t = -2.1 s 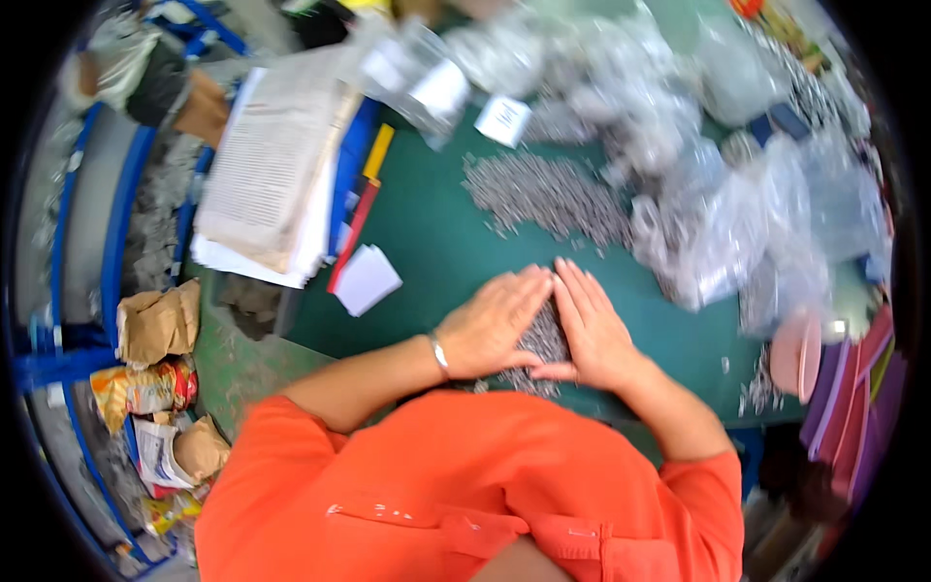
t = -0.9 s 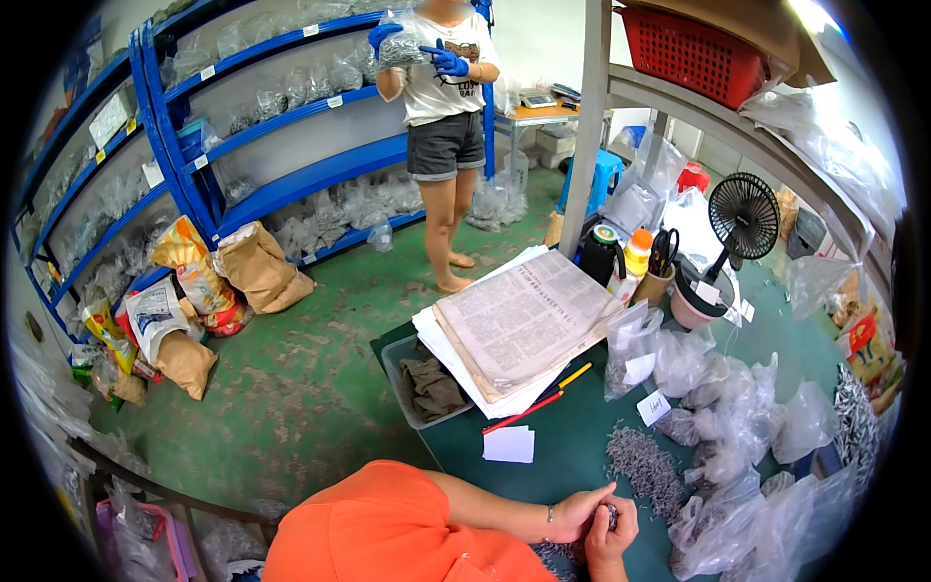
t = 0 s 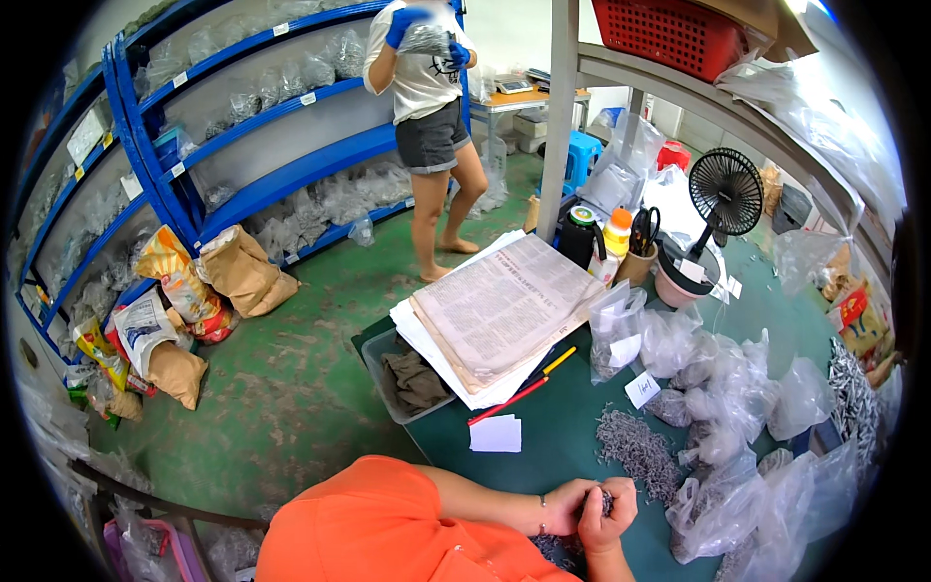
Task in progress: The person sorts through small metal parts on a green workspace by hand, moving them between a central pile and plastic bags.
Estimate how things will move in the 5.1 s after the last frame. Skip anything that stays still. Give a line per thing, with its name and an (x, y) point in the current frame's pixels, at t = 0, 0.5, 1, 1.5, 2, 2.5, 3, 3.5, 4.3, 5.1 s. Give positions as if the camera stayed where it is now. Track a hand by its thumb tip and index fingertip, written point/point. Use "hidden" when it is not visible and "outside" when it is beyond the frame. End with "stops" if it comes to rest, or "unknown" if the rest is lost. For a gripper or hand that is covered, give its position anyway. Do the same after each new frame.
handful of small metal parts: (605, 503) hidden hidden hidden hidden hidden hidden hidden (607, 482) (612, 487)
left hand: (605, 490)/(610, 497) (603, 491)/(603, 498) (604, 485)/(602, 492) (601, 485)/(606, 489) (595, 485)/(602, 490) (599, 487)/(608, 493) (601, 485)/(608, 491) (602, 486)/(608, 493) (619, 450)/(621, 470) (633, 442)/(646, 447)
right hand: (594, 488)/(599, 493) (586, 488)/(588, 485) (598, 493)/(592, 482) (590, 500)/(581, 483) (588, 500)/(577, 486) (584, 498)/(573, 485) (578, 497)/(570, 487) (577, 499)/(564, 493) (634, 480)/(626, 469) (625, 480)/(622, 465)

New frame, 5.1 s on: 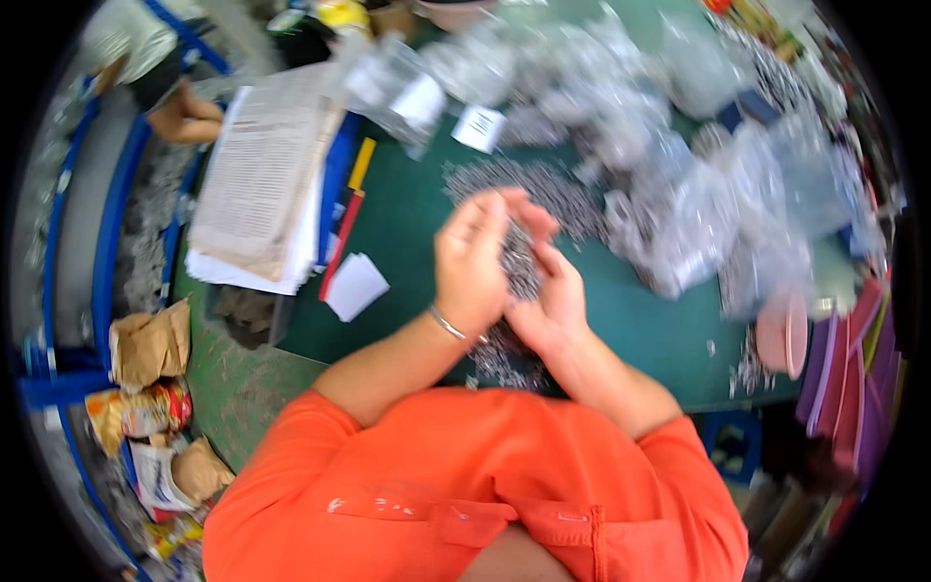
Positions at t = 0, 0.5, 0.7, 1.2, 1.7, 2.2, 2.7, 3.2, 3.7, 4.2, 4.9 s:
clear plastic bag of metal parts: (687, 226) (687, 226) (687, 226) (687, 226) (687, 226) (687, 226) (687, 226) (687, 226) (687, 226) (667, 216) (654, 215)
handful of small metal parts: (519, 262) (538, 277) (533, 276) (719, 258) hidden hidden hidden hidden hidden hidden hidden
handful of small metal parts: (506, 361) (506, 361) (506, 361) (506, 361) (506, 361) (528, 324) (526, 275) (562, 290) (712, 230) hidden hidden
left hand: (498, 198)/(524, 194) (527, 241)/(538, 192) (510, 235)/(505, 185) (492, 246)/(503, 229) (486, 323)/(483, 260) (526, 351)/(517, 271) (508, 253)/(519, 234) (538, 254)/(563, 232) (710, 201)/(710, 198) (672, 147)/(670, 160) (570, 181)/(587, 181)
right hand: (536, 241)/(520, 226) (547, 240)/(519, 223) (553, 241)/(537, 240) (744, 232)/(736, 230) (711, 199)/(706, 177) (517, 381)/(539, 288) (511, 282)/(516, 250) (584, 261)/(568, 250) (720, 205)/(705, 191) (718, 194)/(708, 185) (662, 317)/(668, 293)

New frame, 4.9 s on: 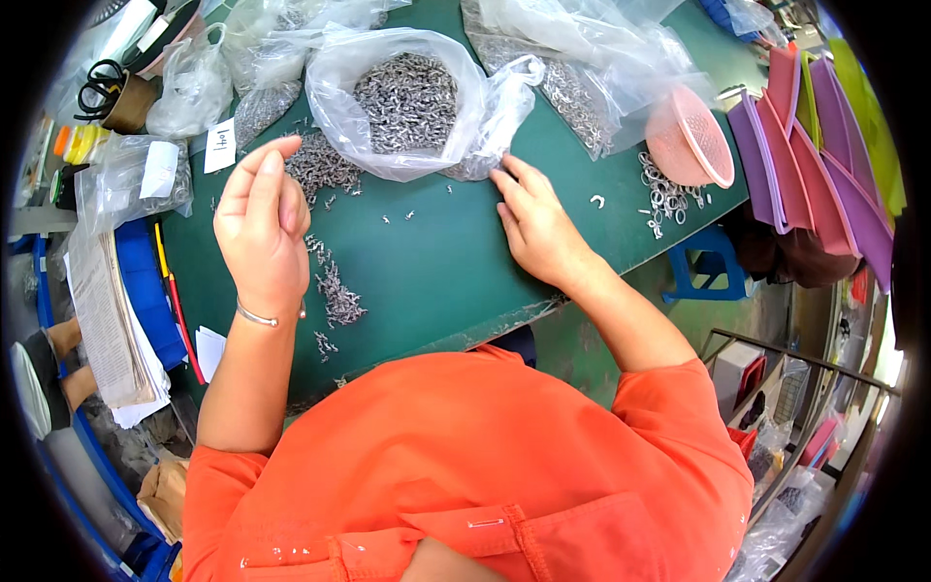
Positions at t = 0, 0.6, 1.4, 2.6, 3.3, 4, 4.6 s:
small pile of metal parts: (337, 295) (337, 295) (356, 294) (338, 306) stops
left hand: (265, 152)/(292, 133) (303, 275)/(292, 248) (355, 319)/(330, 273) (279, 263)/(274, 236) (299, 272)/(286, 223) (290, 269)/(277, 225) (287, 256)/(282, 220)
right hand: (515, 194)/(507, 166) (463, 271)/(439, 236) (431, 256)/(406, 226) (338, 250)/(303, 237) (382, 228)/(334, 202) (359, 249)/(309, 242) (377, 178)/(339, 180)

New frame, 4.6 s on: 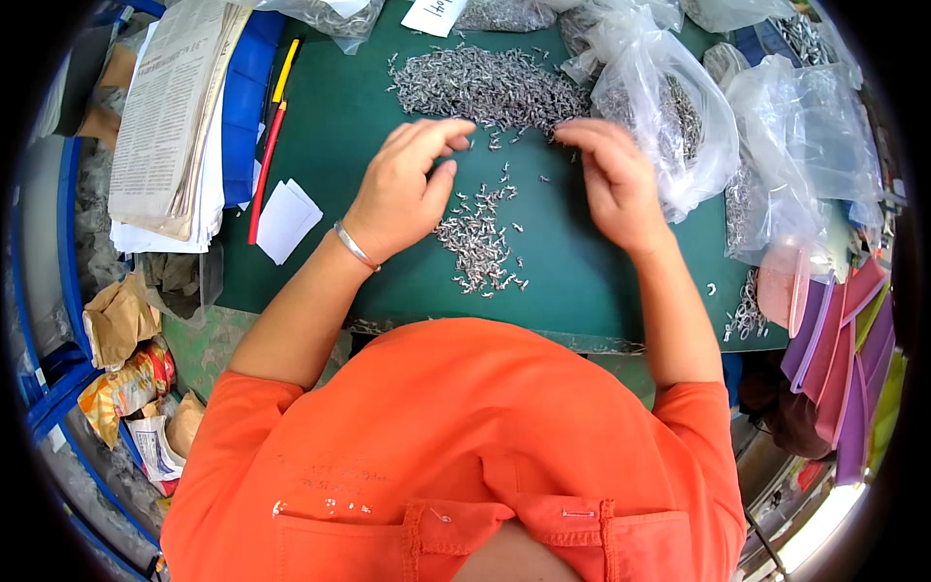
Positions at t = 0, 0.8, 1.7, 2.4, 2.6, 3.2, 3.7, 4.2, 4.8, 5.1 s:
clear plastic bag of metal parts: (672, 119) (716, 74) (738, 100) stops
left hand: (447, 165)/(471, 129) (667, 33)/(659, 37) (509, 183)/(512, 170) (451, 150)/(464, 130) (446, 143)/(466, 114) (485, 200)/(495, 185) (473, 214)/(477, 209) (444, 222)/(453, 216) (436, 230)/(449, 223) (431, 226)/(446, 221)
right hand: (588, 158)/(562, 136) (775, 89)/(768, 90) (575, 195)/(568, 152) (607, 144)/(597, 106) (588, 187)/(575, 143) (514, 205)/(510, 193) (509, 234)/(514, 197) (479, 282)/(486, 216) (480, 279)/(482, 226) (476, 278)/(479, 224)

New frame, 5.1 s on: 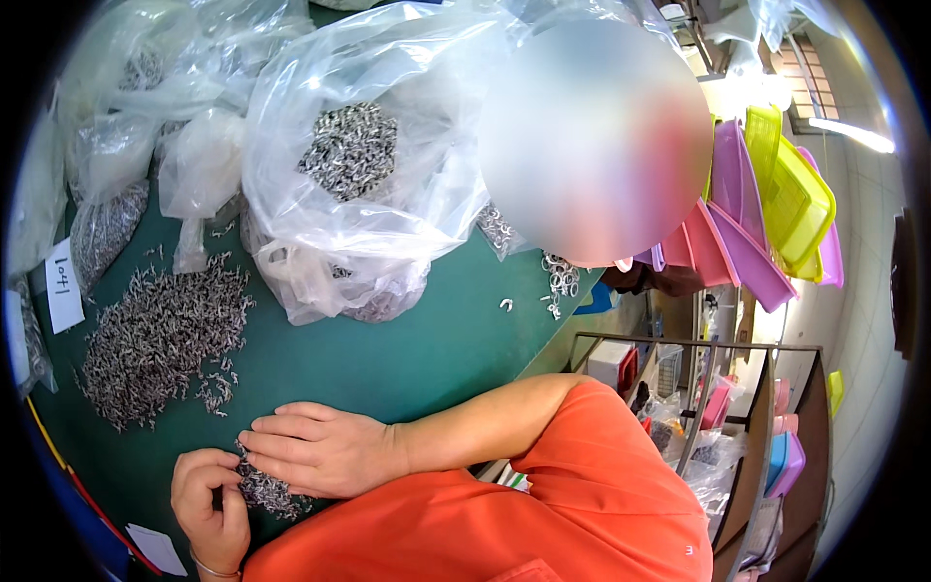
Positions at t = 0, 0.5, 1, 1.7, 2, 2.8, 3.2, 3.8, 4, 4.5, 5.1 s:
small pile of metal parts: (271, 487) (271, 487) (267, 493) (281, 522) stops
left hand: (226, 482)/(230, 479) (218, 476)/(223, 475) (237, 467)/(229, 451) (192, 432)/(172, 411) (183, 433)/(169, 417) (179, 426)/(165, 405) (196, 418)/(179, 381) (245, 440)/(243, 429) (203, 421)/(195, 402) (210, 418)/(220, 396) (221, 434)/(225, 419)
right hand: (293, 485)/(252, 455) (293, 485)/(253, 455) (299, 440)/(277, 438) (274, 346)/(235, 349) (284, 378)/(241, 388) (265, 375)/(224, 382) (251, 374)/(208, 382) (280, 415)/(263, 425) (255, 373)/(220, 383) (258, 357)/(217, 364) (291, 398)/(256, 400)

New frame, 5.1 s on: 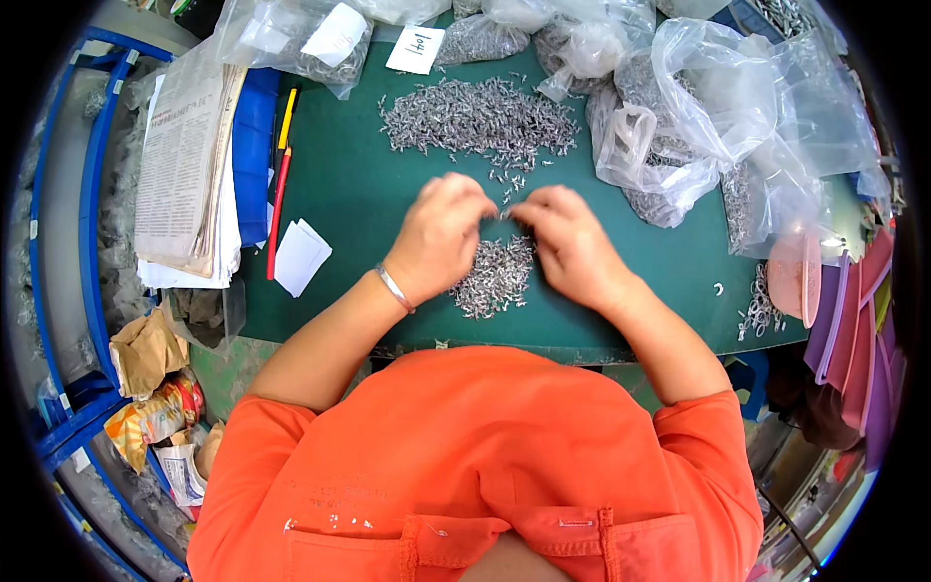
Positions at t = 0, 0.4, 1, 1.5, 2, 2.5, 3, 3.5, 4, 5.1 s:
left hand: (466, 219)/(483, 208) (484, 205)/(499, 184) (453, 182)/(488, 149) (464, 217)/(489, 197) (456, 216)/(490, 199) (445, 187)/(474, 154) (465, 217)/(468, 202) (468, 224)/(473, 215) (456, 188)/(474, 157) (454, 217)/(482, 192)
right hand: (542, 234)/(521, 211) (516, 217)/(505, 199) (533, 189)/(503, 170) (546, 216)/(523, 200) (532, 206)/(501, 185) (536, 188)/(512, 168) (536, 202)/(535, 188) (546, 204)/(530, 193) (524, 187)/(493, 168) (523, 214)/(490, 206)

